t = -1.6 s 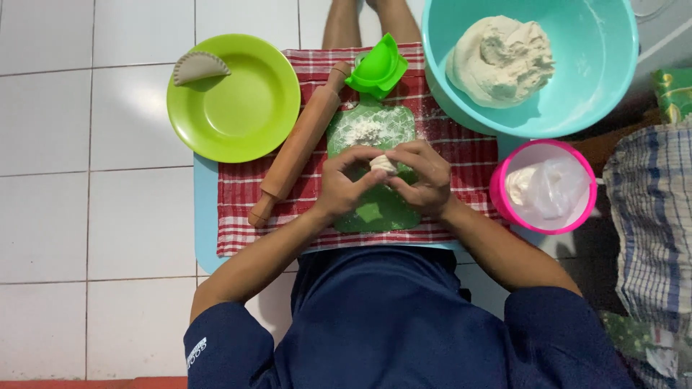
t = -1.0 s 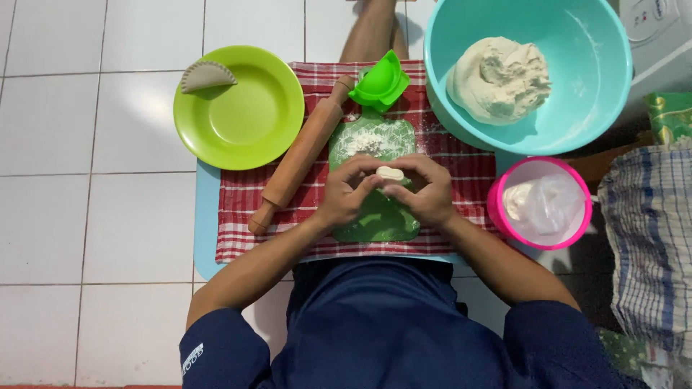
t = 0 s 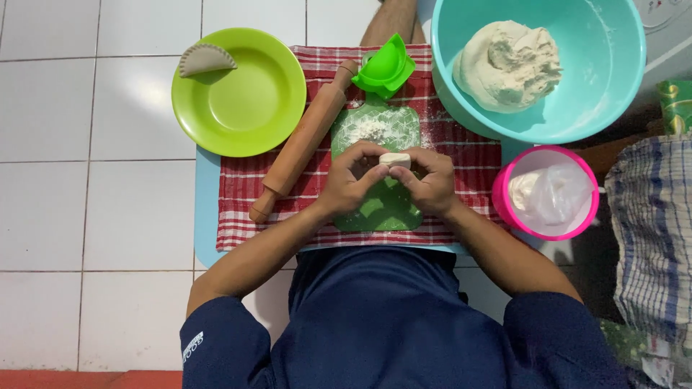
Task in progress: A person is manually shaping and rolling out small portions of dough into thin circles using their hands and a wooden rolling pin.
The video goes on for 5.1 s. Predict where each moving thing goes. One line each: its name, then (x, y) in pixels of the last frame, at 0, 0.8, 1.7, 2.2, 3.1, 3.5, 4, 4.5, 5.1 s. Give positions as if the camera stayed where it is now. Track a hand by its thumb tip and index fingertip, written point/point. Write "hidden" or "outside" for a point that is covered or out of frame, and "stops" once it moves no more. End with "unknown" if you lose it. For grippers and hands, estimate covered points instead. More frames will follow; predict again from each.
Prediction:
small piece of white dough: (395, 161) (396, 167) (392, 167) (389, 174) (394, 174) (392, 174) stops
left hand: (383, 167)/(387, 151) (389, 168)/(394, 159) (389, 172)/(392, 161) (392, 173)/(391, 155) (390, 169)/(396, 165) (391, 169)/(394, 166) (391, 167)/(389, 154) (393, 172)/(389, 157) (384, 164)/(383, 167)
right hand: (390, 165)/(390, 161) (389, 177)/(388, 159) (391, 172)/(393, 172) (396, 169)/(392, 178) (399, 161)/(397, 175) (392, 171)/(392, 176) (398, 161)/(392, 152) (393, 170)/(395, 174) (396, 166)/(392, 169)

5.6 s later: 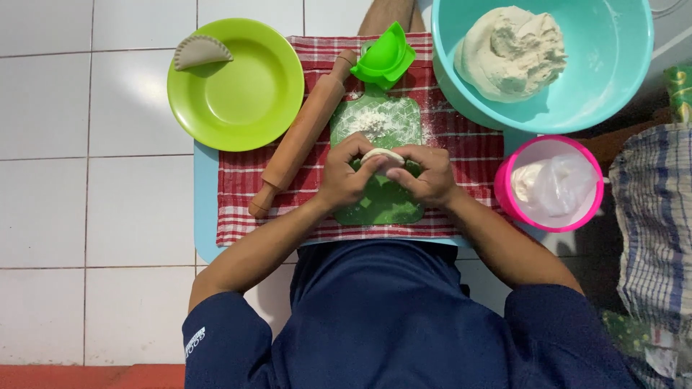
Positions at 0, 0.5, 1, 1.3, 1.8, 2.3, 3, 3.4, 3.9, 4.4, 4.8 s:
small piece of white dough: (384, 159) (387, 155) (388, 176) (391, 176) (392, 173) (395, 179) (387, 171) (389, 169) (387, 170) (388, 162) (391, 158)
left hand: (385, 159)/(381, 159) (390, 163)/(378, 171) (392, 181)/(371, 201) (391, 177)/(378, 202) (391, 175)/(368, 194) (386, 166)/(373, 188) (391, 170)/(388, 164) (387, 160)/(382, 164) (388, 159)/(385, 159) (388, 159)/(383, 144) (387, 156)/(384, 156)
right hand: (387, 170)/(386, 161) (389, 169)/(390, 143) (387, 182)/(398, 195) (396, 168)/(408, 191) (389, 183)/(403, 191) (392, 168)/(404, 191) (383, 179)/(396, 180) (386, 171)/(394, 176) (389, 164)/(393, 176) (393, 158)/(393, 162) (397, 152)/(393, 153)

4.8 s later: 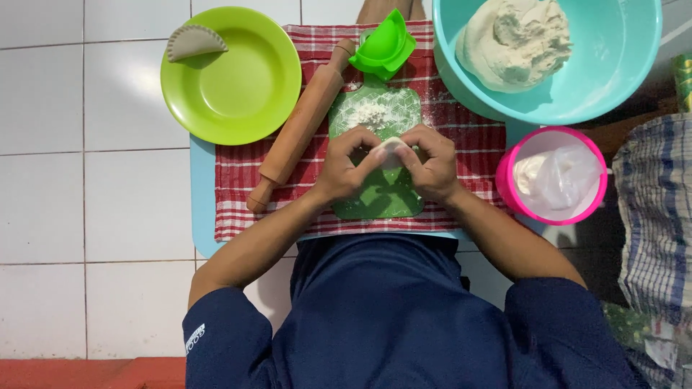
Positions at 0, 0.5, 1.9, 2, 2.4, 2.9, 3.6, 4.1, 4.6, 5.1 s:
small piece of white dough: (390, 152) (388, 154) (384, 145) (387, 145) (393, 162) (398, 168) (398, 166) (393, 165) (396, 171) (388, 165)
left hand: (386, 151)/(384, 151) (388, 156)/(382, 146) (393, 157)/(383, 148) (389, 156)/(381, 156) (393, 182)/(378, 182) (389, 169)/(382, 198) (387, 162)/(370, 186) (384, 156)/(374, 176) (387, 158)/(386, 169) (390, 154)/(388, 144)
right hand: (396, 147)/(393, 148) (396, 150)/(397, 156) (393, 151)/(394, 146) (394, 149)/(396, 144) (394, 158)/(400, 175) (392, 176)/(399, 191) (399, 151)/(407, 183) (393, 158)/(406, 178) (397, 155)/(406, 177) (394, 150)/(391, 141)

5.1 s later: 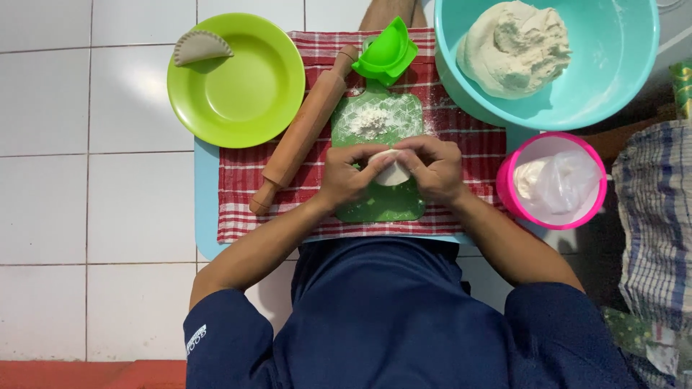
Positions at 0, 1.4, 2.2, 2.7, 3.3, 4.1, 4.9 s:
small piece of white dough: (390, 168) (390, 161) (396, 159) (392, 155) (402, 158) (378, 159) (374, 174)
left hand: (393, 157)/(391, 147) (362, 134)/(391, 140) (387, 174)/(390, 146) (390, 164)/(388, 148) (383, 170)/(387, 158) (370, 155)/(388, 147) (391, 187)/(393, 147)
right hand: (397, 153)/(393, 144) (401, 155)/(398, 151) (401, 161)/(401, 144) (398, 164)/(398, 141) (400, 157)/(402, 145) (371, 182)/(377, 164) (368, 181)/(370, 161)

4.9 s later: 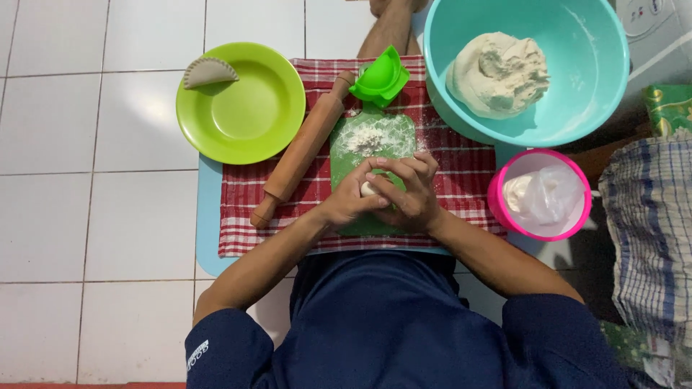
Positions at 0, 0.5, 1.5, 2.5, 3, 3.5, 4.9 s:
small piece of white dough: (370, 189) (377, 185) (379, 185) (382, 186) (383, 179) (389, 194) (392, 195)
left hand: (387, 201)/(388, 163) (389, 197)/(393, 172) (388, 192)/(390, 174) (385, 189)/(385, 178) (377, 175)/(377, 167) (384, 186)/(384, 171) (388, 192)/(387, 179)
right hand: (364, 195)/(366, 176) (374, 187)/(374, 178) (371, 185)/(371, 165) (372, 189)/(370, 173) (379, 188)/(385, 165) (376, 186)/(381, 177) (373, 191)/(373, 174)

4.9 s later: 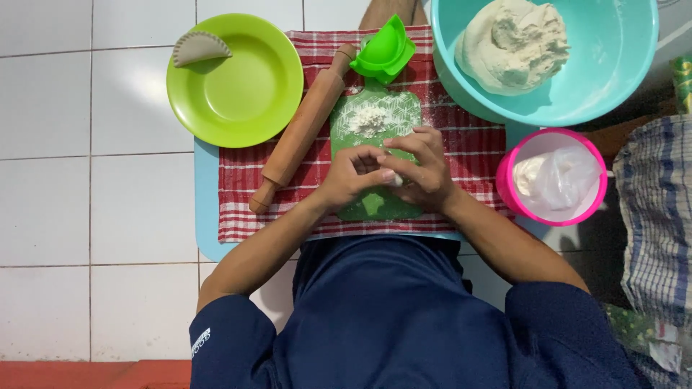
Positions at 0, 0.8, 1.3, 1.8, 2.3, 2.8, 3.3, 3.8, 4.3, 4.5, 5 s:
small piece of white dough: (396, 178) (381, 176) hidden hidden hidden (381, 153) (382, 154) (385, 153) (386, 155) (386, 151) (388, 162)
left hand: (391, 175)/(390, 162) (391, 180)/(387, 158) (390, 188)/(393, 143) (394, 186)/(392, 146) (392, 187)/(394, 146) (382, 162)/(378, 142) (383, 163)/(381, 146) (381, 155)/(383, 148) (381, 153)/(388, 144) (378, 155)/(384, 140) (382, 158)/(386, 160)
right hand: (376, 174)/(376, 157) (371, 184)/(371, 160) (366, 190)/(363, 166) (380, 179)/(374, 165) (373, 178)/(367, 164) (379, 169)/(385, 137) (389, 153)/(388, 146) (382, 156)/(384, 156) (387, 148)/(387, 156) (381, 158)/(386, 158) (389, 161)/(400, 176)

